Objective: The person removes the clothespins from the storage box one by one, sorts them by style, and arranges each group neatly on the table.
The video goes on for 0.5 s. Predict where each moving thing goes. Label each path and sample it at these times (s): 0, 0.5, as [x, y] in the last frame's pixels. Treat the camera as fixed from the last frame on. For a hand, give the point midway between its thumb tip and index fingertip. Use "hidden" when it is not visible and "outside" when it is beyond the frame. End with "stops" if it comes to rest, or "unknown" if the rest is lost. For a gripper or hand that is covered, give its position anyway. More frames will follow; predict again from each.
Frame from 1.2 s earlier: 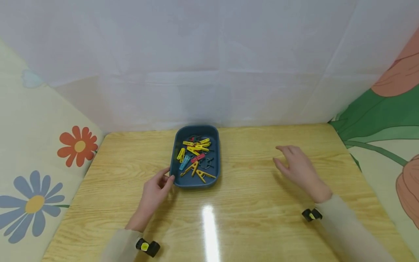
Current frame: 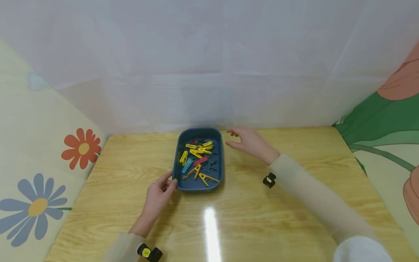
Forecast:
right hand: [213, 137] [194, 140]

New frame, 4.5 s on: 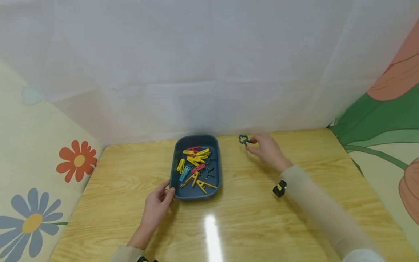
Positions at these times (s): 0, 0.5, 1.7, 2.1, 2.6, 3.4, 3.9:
right hand: [234, 144] [235, 147] [230, 149] [229, 149] [229, 148] [217, 141] [200, 144]

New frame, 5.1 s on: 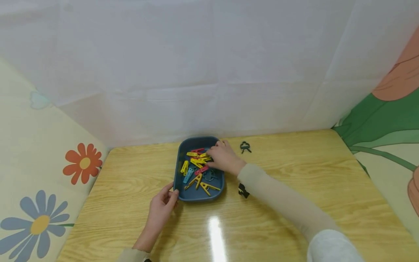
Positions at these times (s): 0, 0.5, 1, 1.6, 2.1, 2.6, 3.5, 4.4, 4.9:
yellow clothespin: [204, 159] [204, 160] [203, 160] [203, 160] [203, 158] [212, 154] [248, 161] stops
right hand: [194, 160] [193, 160] [191, 157] [194, 161] [194, 161] [203, 158] [234, 164] [235, 167] [234, 167]

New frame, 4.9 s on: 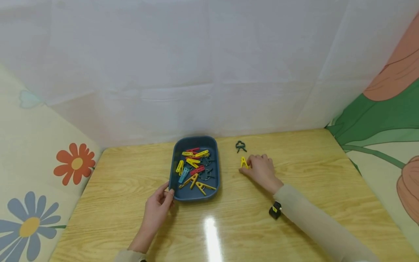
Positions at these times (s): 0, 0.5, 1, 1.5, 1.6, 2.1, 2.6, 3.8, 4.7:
right hand: [230, 167] [230, 166] [229, 165] [230, 163] [229, 159] [212, 150] [188, 161] [186, 169] [187, 168]

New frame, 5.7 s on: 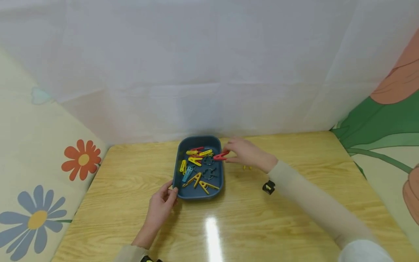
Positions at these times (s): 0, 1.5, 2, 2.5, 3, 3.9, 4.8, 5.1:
red clothespin: [221, 156] [260, 161] stops
right hand: [212, 158] [246, 163] [243, 164] [244, 164] [244, 166] [242, 157] [211, 148] [200, 155]

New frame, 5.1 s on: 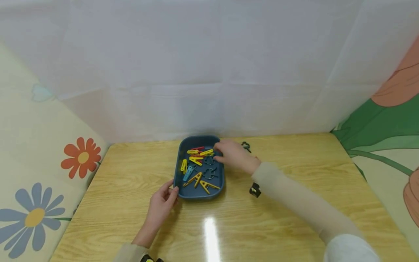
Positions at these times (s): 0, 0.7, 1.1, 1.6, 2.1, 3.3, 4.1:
dark green cloud-shaped clip: [210, 173] [210, 173] [209, 174] [206, 175] [204, 176] [210, 161] [243, 147]
right hand: [201, 155] [199, 172] [201, 173] [199, 174] [196, 175] [201, 162] [233, 151]

